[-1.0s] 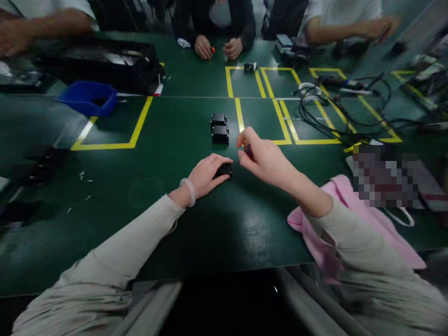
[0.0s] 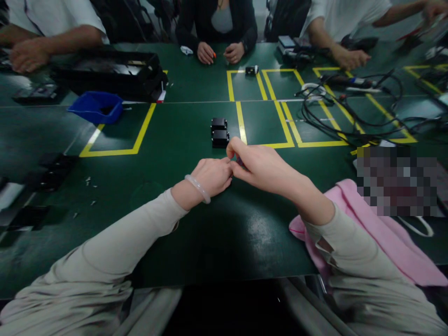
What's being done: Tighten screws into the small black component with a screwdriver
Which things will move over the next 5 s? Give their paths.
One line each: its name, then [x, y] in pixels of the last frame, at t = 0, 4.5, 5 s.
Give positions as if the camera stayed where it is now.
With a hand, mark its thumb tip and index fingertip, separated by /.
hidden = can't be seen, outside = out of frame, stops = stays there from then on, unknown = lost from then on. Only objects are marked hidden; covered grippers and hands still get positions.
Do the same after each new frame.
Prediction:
small purple-handled screwdriver: [234, 157] [251, 149] [252, 149]
left hand: [231, 176]/[229, 173] [26, 211]/[21, 208] [30, 215]/[29, 210]
right hand: [234, 163]/[229, 159] [251, 142]/[246, 141] [252, 142]/[247, 142]

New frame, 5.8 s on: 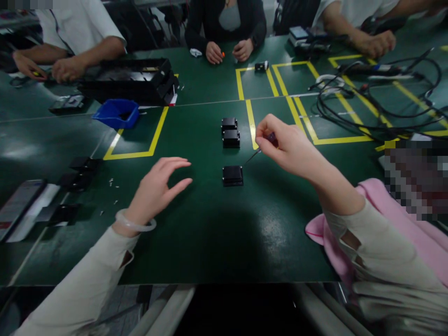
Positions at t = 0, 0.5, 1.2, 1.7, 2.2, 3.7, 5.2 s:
small black rectangular component: [232, 175] [233, 174] [239, 182] [240, 182] [240, 181] [240, 181] [242, 175]
small purple-handled screwdriver: [261, 147] [259, 146] [263, 162] [262, 164] [253, 162] [260, 160] [271, 160]
left hand: [189, 180]/[189, 166] [242, 184]/[237, 171] [248, 190]/[245, 176] [247, 190]/[248, 173] [247, 189]/[248, 172] [245, 188]/[244, 176] [250, 184]/[247, 170]
right hand: [259, 141]/[253, 140] [258, 135]/[250, 129] [261, 152]/[257, 149] [261, 152]/[256, 149] [246, 152]/[251, 152] [254, 153]/[263, 150] [268, 152]/[276, 158]

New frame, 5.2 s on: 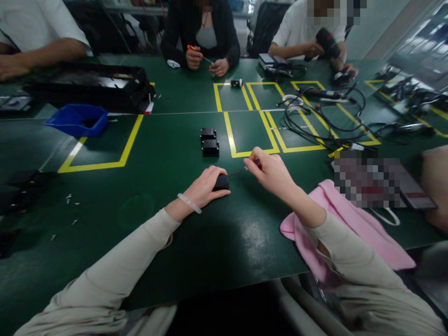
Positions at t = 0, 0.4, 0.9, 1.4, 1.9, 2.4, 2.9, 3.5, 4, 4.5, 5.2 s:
small purple-handled screwdriver: [246, 168] [247, 168] [245, 171] [244, 171] [242, 173] [241, 176] [242, 180] [242, 177] [239, 173] [238, 175] [234, 169]
left hand: [230, 191]/[226, 178] [232, 191]/[227, 179] [230, 192]/[225, 178] [228, 191]/[223, 176] [229, 189]/[225, 172] [224, 189]/[223, 174] [223, 188]/[225, 177] [223, 182]/[220, 172] [222, 181]/[217, 175] stops
right hand: [244, 161]/[251, 166] [246, 162]/[251, 165] [242, 165]/[248, 170] [242, 166]/[247, 171] [240, 166]/[244, 172] [238, 169]/[242, 175] [238, 172]/[241, 179] [239, 171]/[241, 177] [235, 170]/[236, 174] [236, 170]/[234, 171] [231, 165]/[228, 164]

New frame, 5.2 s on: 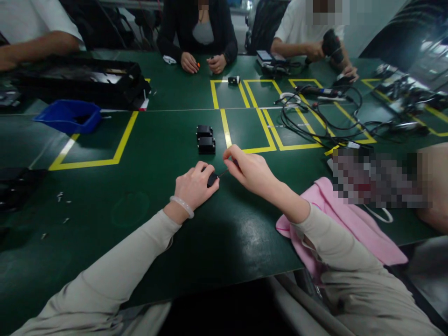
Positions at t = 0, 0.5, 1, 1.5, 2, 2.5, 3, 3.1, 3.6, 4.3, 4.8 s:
small purple-handled screwdriver: [229, 167] [230, 169] [229, 169] [228, 169] [229, 169] [228, 170] [227, 169] [227, 169] [230, 165] [221, 162] [219, 163]
left hand: [217, 179]/[212, 173] [217, 179]/[212, 173] [217, 179]/[212, 173] [217, 179]/[212, 172] [217, 179]/[212, 173] [217, 179]/[212, 173] [216, 178]/[210, 172] [216, 178]/[210, 172] [215, 177]/[212, 165] [223, 184]/[223, 172] [218, 186]/[217, 169]
right hand: [225, 162]/[223, 161] [227, 162]/[226, 163] [226, 163]/[225, 163] [225, 163]/[227, 165] [227, 163]/[225, 163] [226, 165]/[225, 165] [223, 167]/[225, 169] [223, 167]/[225, 169] [227, 158]/[232, 163] [213, 162]/[214, 163] [214, 163]/[215, 161]

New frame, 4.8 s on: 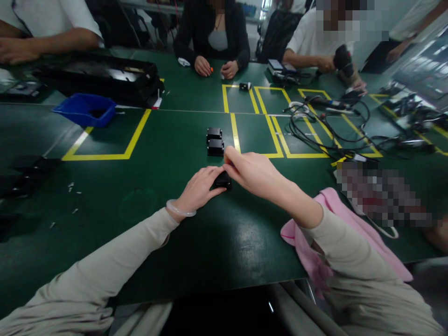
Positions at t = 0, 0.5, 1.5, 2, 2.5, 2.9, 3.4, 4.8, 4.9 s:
small purple-handled screwdriver: [231, 166] [245, 176] [252, 176] stops
right hand: [226, 165]/[226, 164] [242, 169]/[245, 172] [252, 169]/[254, 172] [254, 172]/[259, 175] [254, 170]/[257, 172] [255, 171]/[256, 170] [256, 169]/[256, 173] stops

